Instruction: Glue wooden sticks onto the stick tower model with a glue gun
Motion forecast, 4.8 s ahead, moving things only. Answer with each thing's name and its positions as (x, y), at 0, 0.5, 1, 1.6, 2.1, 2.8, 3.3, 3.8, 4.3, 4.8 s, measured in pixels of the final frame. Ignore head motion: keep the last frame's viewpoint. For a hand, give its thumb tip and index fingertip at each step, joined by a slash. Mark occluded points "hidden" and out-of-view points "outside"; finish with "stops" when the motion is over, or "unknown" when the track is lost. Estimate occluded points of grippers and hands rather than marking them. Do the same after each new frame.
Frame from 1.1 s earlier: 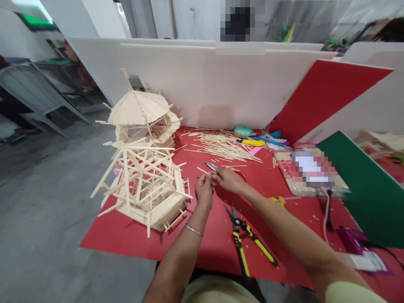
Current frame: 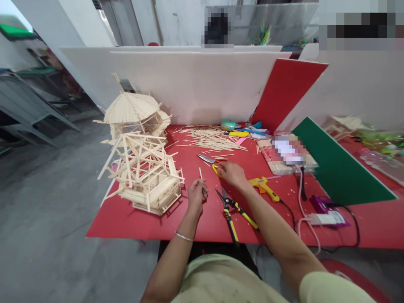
short wooden stick: (201, 174) (197, 175) (194, 174) (193, 173) (196, 173) (197, 174) (199, 173) (193, 162) stops
left hand: (204, 179)/(206, 182) (201, 179)/(203, 183) (197, 177)/(200, 181) (197, 177)/(199, 181) (199, 179)/(200, 179) (200, 179)/(200, 182) (202, 177)/(202, 181) (197, 165)/(197, 169) stops
right hand: (215, 168)/(216, 169) (202, 157)/(206, 167) (204, 166)/(206, 161) (205, 169)/(205, 168) (216, 167)/(217, 160) (212, 164)/(218, 156) unknown

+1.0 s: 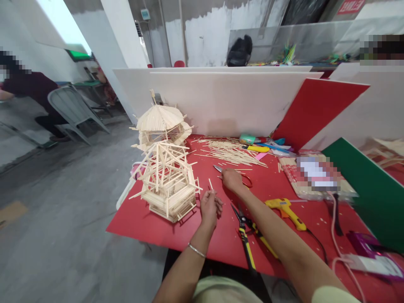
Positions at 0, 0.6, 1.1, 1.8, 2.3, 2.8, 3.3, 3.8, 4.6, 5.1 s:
short wooden stick: (211, 185) (211, 184) (213, 185) (214, 186) (216, 186) (210, 173) (210, 172) (211, 172) (214, 187) (217, 199)
left hand: (214, 189)/(215, 194) (214, 189)/(215, 194) (216, 191)/(216, 191) (217, 191)/(216, 194) (219, 189)/(218, 194) (214, 176)/(213, 181) stops
right hand: (220, 178)/(222, 173) (221, 181)/(221, 180) (232, 181)/(234, 174) (229, 177)/(236, 170) unknown

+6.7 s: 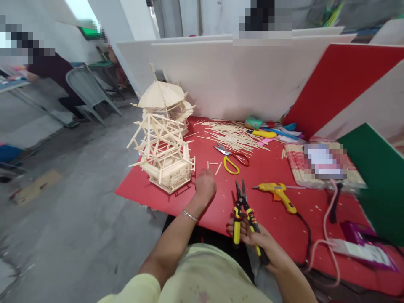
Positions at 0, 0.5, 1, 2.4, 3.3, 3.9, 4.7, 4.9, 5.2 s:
black and yellow cutting snips: (243, 209) (235, 206) (208, 206) (206, 212) (203, 216) (202, 217) stops
thin wooden stick: (208, 167) (186, 199) (149, 209) (152, 203) stops
left hand: (212, 180)/(212, 175) (183, 203)/(188, 204) (157, 192)/(161, 191) (158, 189)/(158, 192) (158, 190)/(160, 190) stops
right hand: (244, 238)/(235, 224) (236, 238)/(225, 219) (211, 235)/(200, 218) (211, 238)/(199, 223) (209, 241)/(197, 226) (210, 243)/(196, 228) stops

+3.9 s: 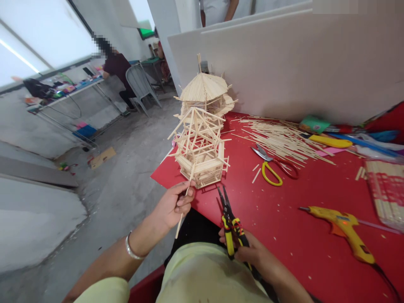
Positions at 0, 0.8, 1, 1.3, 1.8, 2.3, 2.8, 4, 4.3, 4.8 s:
black and yellow cutting snips: (230, 223) (228, 224) (228, 224) (228, 224) (227, 224) (227, 225) (237, 223) (247, 222) (252, 227) (259, 227)
thin wooden stick: (186, 197) (186, 197) (186, 197) (186, 197) (186, 197) (189, 204) (228, 197) (244, 205) (247, 209) (238, 197)
left hand: (191, 184)/(194, 185) (191, 184)/(193, 184) (191, 184)/(193, 184) (191, 185)/(193, 184) (191, 186)/(193, 188) (197, 191)/(199, 194) (222, 203)/(218, 213) (238, 209)/(231, 222) (243, 215)/(240, 222) (237, 203)/(232, 212)
right hand: (238, 256)/(223, 233) (237, 256)/(222, 235) (237, 257)/(221, 234) (237, 258)/(222, 235) (235, 257)/(221, 235) (238, 260)/(221, 234) (246, 257)/(234, 213) (254, 249)/(245, 217) (264, 256)/(249, 215) (271, 260)/(257, 218)

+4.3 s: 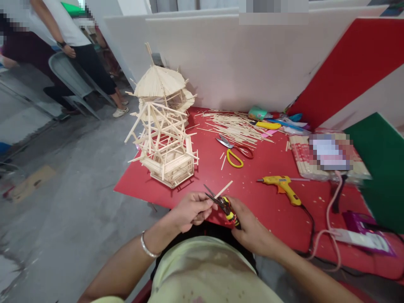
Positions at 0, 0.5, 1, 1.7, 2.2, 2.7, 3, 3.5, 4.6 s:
black and yellow cutting snips: (226, 208) (231, 206) (237, 215) (243, 203) (247, 198) (244, 196) stops
thin wooden stick: (219, 194) (210, 185) (219, 189) (227, 179) (196, 184) (161, 180) (159, 181) (159, 179) (170, 185)
left hand: (216, 200)/(216, 208) (210, 191)/(207, 201) (217, 193)/(218, 202) (230, 180)/(232, 179) (195, 189)/(200, 184) (161, 186)/(165, 191) (158, 185)/(164, 192) (156, 181)/(162, 190) (164, 186)/(170, 188)
right hand: (238, 229)/(222, 199) (243, 230)/(229, 199) (250, 245)/(231, 228) (253, 216)/(247, 203) (249, 206)/(259, 192) (213, 199)/(212, 186) (182, 195)/(169, 189) (173, 188)/(155, 179) (175, 198)/(161, 192)

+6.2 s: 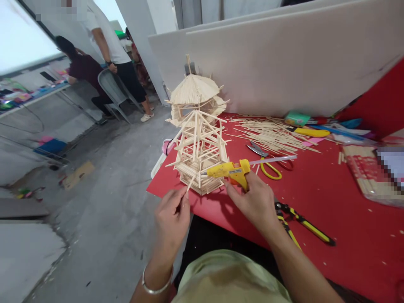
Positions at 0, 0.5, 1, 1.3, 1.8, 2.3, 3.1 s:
yellow hot glue gun: (232, 172) (230, 172) (229, 172) (229, 172) (229, 174) (229, 177) (230, 180)
right hand: (228, 182)/(240, 184) (229, 182)/(238, 186) (231, 183)/(238, 187) (231, 183)/(238, 186) (232, 185)/(239, 188) (233, 188)/(240, 191) (235, 192)/(242, 197)

